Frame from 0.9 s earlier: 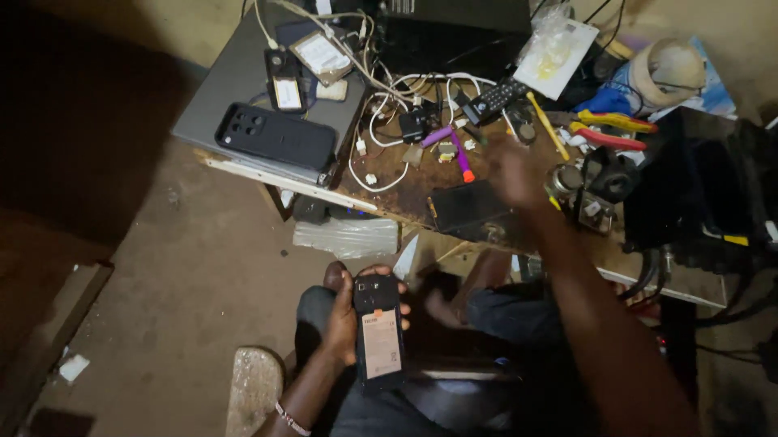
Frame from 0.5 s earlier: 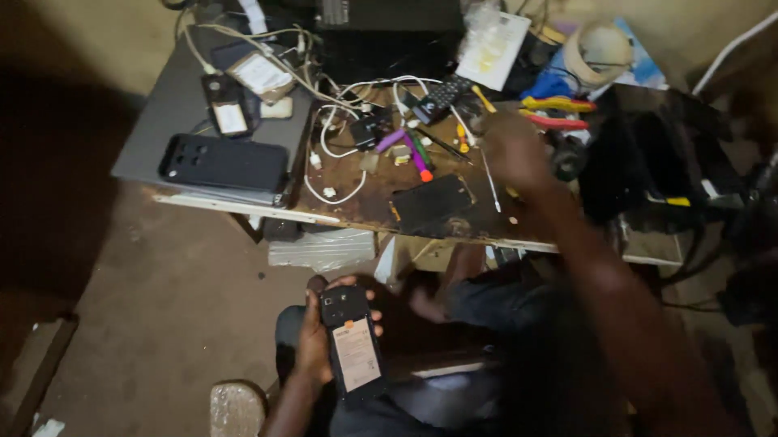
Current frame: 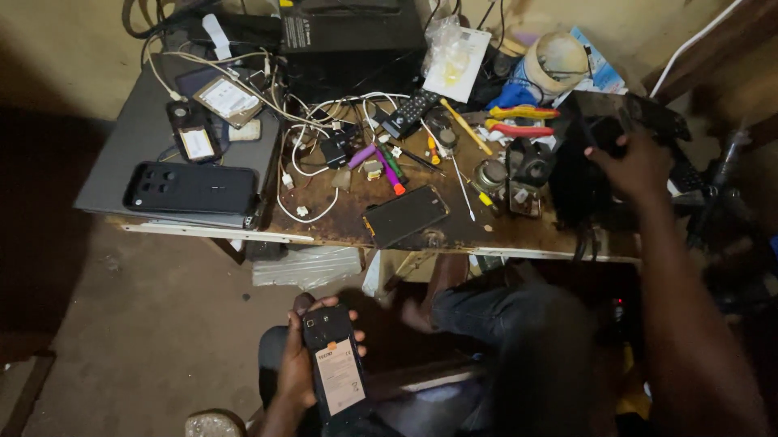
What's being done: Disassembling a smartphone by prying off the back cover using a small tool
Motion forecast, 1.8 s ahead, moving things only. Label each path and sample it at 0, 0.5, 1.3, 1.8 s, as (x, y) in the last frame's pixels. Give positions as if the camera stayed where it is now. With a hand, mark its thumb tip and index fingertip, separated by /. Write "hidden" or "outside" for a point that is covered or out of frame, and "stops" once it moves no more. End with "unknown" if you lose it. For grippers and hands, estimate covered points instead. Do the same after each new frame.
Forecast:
black smartphone with exposed battery: (337, 365) (334, 366) (338, 369) (350, 352)
right hand: (589, 150)/(621, 146) (587, 150)/(620, 149) (665, 163)/(665, 162) (492, 342)/(485, 326)

